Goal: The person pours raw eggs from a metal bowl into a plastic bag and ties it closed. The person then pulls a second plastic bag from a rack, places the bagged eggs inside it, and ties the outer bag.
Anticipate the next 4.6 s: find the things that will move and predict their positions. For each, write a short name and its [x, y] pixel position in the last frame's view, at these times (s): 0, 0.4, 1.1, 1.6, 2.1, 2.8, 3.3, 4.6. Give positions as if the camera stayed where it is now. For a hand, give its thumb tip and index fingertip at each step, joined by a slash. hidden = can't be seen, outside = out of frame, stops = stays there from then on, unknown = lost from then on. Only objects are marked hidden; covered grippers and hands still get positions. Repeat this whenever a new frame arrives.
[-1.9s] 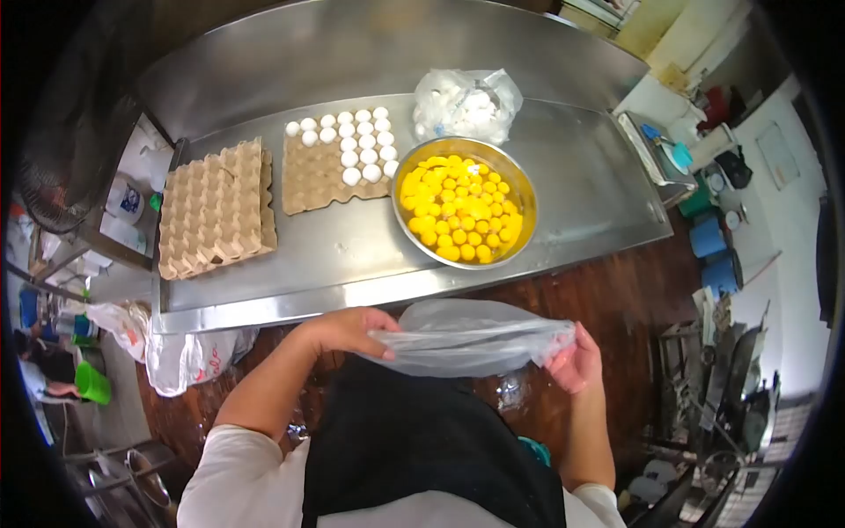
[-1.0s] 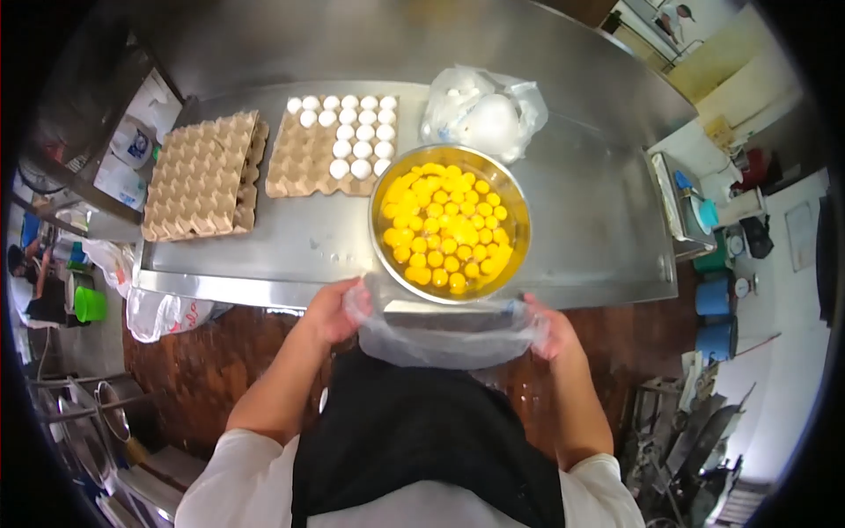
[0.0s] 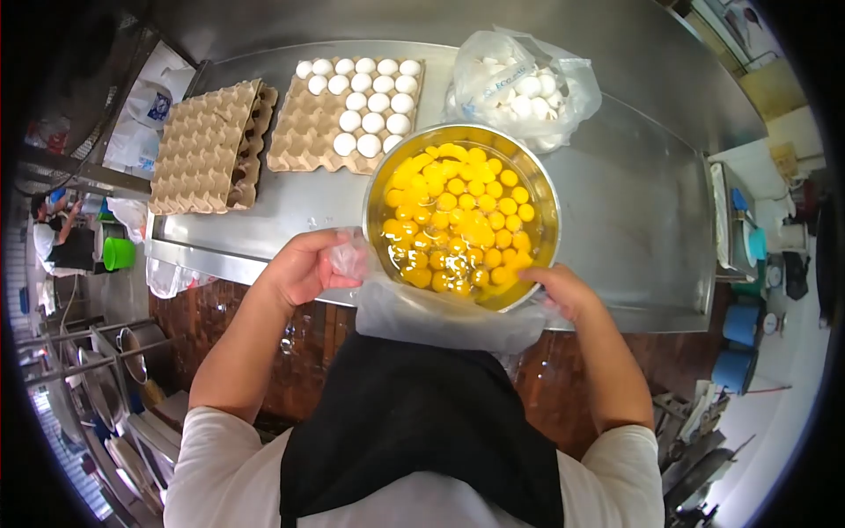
clear plastic bag: [446, 323] [439, 315] [420, 304] [424, 268] [436, 242] [403, 262] stops
large metal bowl: [462, 222] [461, 220] [473, 216] [513, 158] [527, 125] [492, 149] [490, 151] [499, 145]
left hand: [341, 232]/[359, 235] [349, 207]/[364, 217] [355, 175]/[366, 184] [371, 98]/[375, 105] [357, 43]/[365, 52] [323, 94]/[310, 110] [309, 107]/[296, 121] [302, 121]/[324, 110]
right hand: [524, 275]/[519, 274] [525, 276]/[518, 271] [525, 295]/[520, 285] [566, 263]/[560, 246] [588, 246]/[580, 228] [561, 261]/[554, 244] [555, 265]/[548, 253] [558, 266]/[551, 254]

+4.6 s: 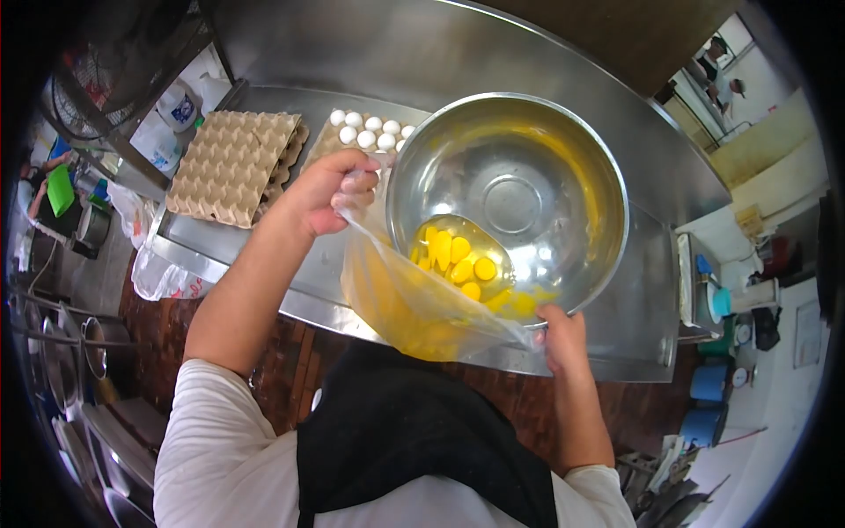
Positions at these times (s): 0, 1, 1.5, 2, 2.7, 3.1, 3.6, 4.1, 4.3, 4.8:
clear plastic bag: [422, 293] [420, 296] [417, 299] [414, 300] [410, 298] [409, 299] [406, 302] stops
large metal bowl: [507, 213] [517, 209] [517, 210] [508, 206] [503, 198] [504, 197] [499, 199] stops
left hand: [371, 166]/[389, 162] [375, 168]/[402, 165] [369, 169]/[398, 165] [364, 168]/[390, 164] [361, 164]/[375, 169] [359, 168]/[386, 162] [354, 169]/[377, 163] [354, 168]/[333, 178] stops

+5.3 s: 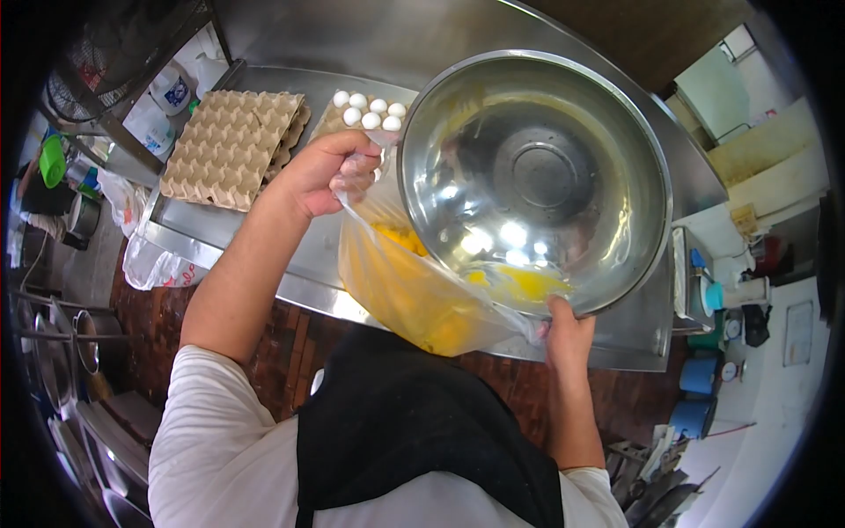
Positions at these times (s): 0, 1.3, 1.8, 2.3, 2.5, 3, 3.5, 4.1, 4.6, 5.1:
clear plastic bag: [419, 286] [448, 275] [456, 287] [464, 279] [455, 281] [475, 266] [496, 309] [469, 288] [447, 268] [421, 281]
large metal bowl: [535, 183] [582, 240] [576, 271] [572, 261] stops
left hand: [374, 145]/[347, 158] [383, 192]/[411, 188] [395, 239]/[422, 233] [391, 211]/[411, 208] [379, 190]/[393, 191] [408, 174]/[431, 173] [541, 277]/[549, 247] [539, 277]/[545, 281] [431, 315]/[439, 221] [435, 262]/[424, 225]
right hand: [554, 297]/[554, 286] [575, 308]/[559, 304] [567, 306]/[545, 300] [567, 301]/[545, 298] [555, 315]/[549, 309] [594, 257]/[586, 248] [557, 252]/[555, 226] [436, 281]/[465, 232] [472, 255]/[478, 238] [416, 285]/[422, 264]

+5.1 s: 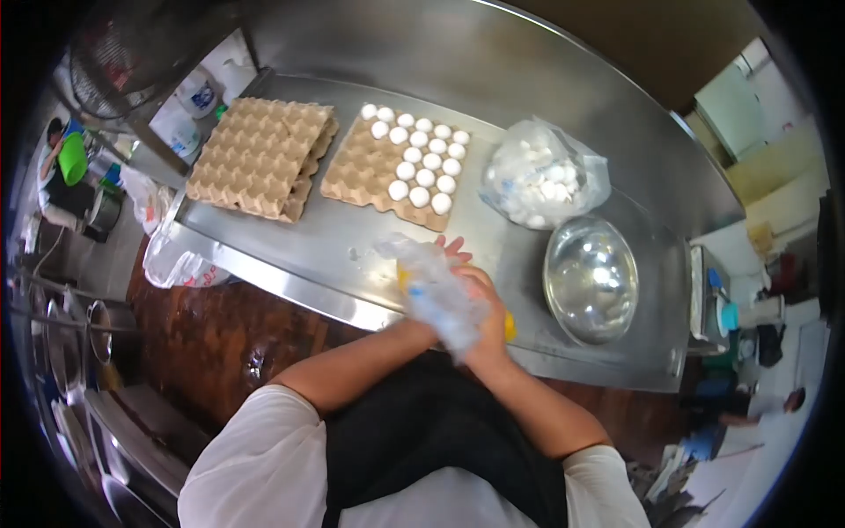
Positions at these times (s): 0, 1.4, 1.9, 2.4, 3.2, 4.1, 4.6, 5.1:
left hand: [460, 279]/[451, 242] [475, 310]/[480, 291] [472, 294]/[481, 285] [478, 311]/[486, 296] [478, 310]/[492, 296] [481, 303]/[488, 298] [488, 301]/[488, 296] [482, 306]/[489, 301]
right hand: [442, 301]/[449, 280] [497, 285]/[472, 289] [483, 307]/[481, 282] [506, 291]/[491, 296] [491, 303]/[482, 315] [482, 319]/[491, 321] [517, 302]/[498, 298] [488, 314]/[504, 317]

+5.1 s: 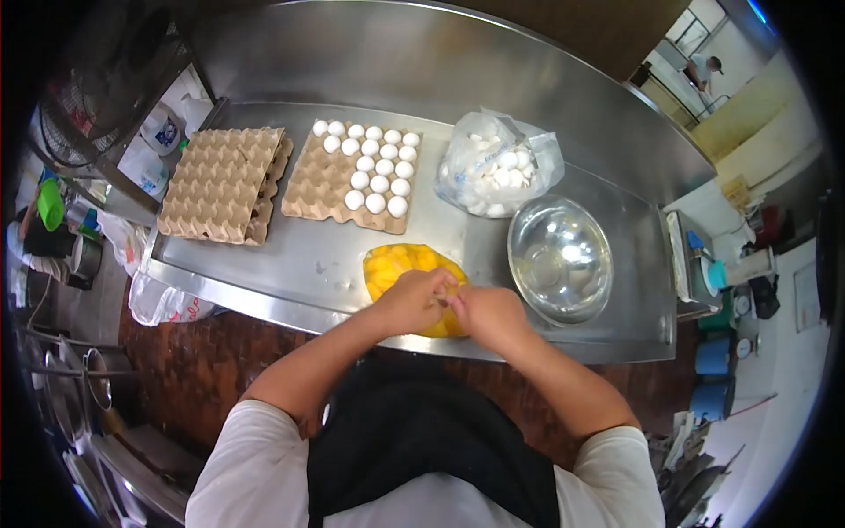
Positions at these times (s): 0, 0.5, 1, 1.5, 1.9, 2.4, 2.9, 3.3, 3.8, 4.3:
clear plastic bag: [417, 286] [424, 287] [427, 287] [431, 283] [442, 284] [441, 286] [439, 278] stops
left hand: [443, 299]/[450, 294] [456, 288]/[455, 286] [435, 290]/[431, 298] [432, 289]/[431, 280] [428, 290]/[431, 283] [427, 278]/[438, 267] [432, 280]/[431, 282] [436, 288]/[431, 288] [436, 288]/[434, 282] [437, 282]/[435, 275]
right hand: [450, 306]/[468, 307] [492, 284]/[467, 287] [452, 295]/[445, 306] [454, 307]/[454, 307] [473, 281]/[449, 278] [437, 272]/[434, 283] [441, 287]/[446, 280] [440, 288]/[441, 291] [443, 284]/[442, 286] [449, 284]/[449, 297]

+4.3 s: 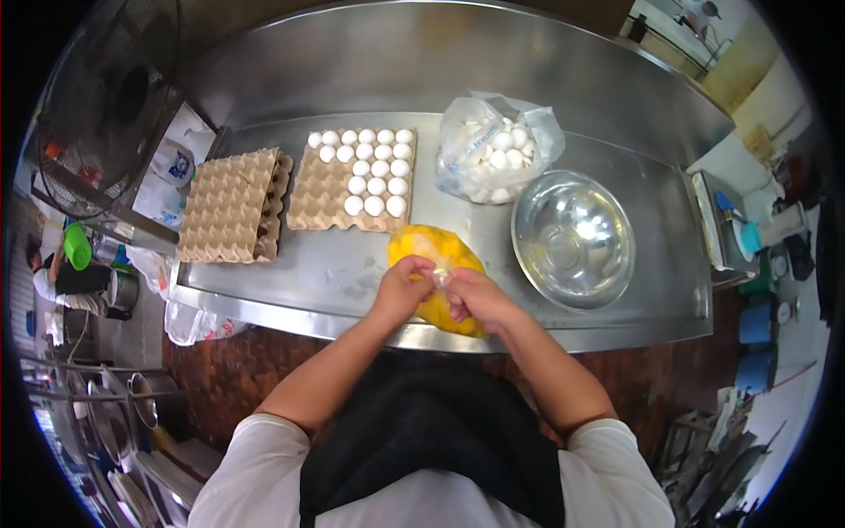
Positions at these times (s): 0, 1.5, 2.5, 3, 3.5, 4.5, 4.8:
left hand: [435, 278]/[434, 272] [444, 273]/[451, 262] [467, 265]/[458, 264] [464, 267]/[454, 265] [466, 260]/[458, 262] [455, 271]/[453, 261] [443, 261]/[427, 285]
right hand: [446, 281]/[448, 294] [445, 288]/[446, 307] [453, 299]/[453, 313] [460, 310]/[467, 318] [483, 288]/[484, 281] [487, 281]/[483, 269] [446, 289]/[438, 275]

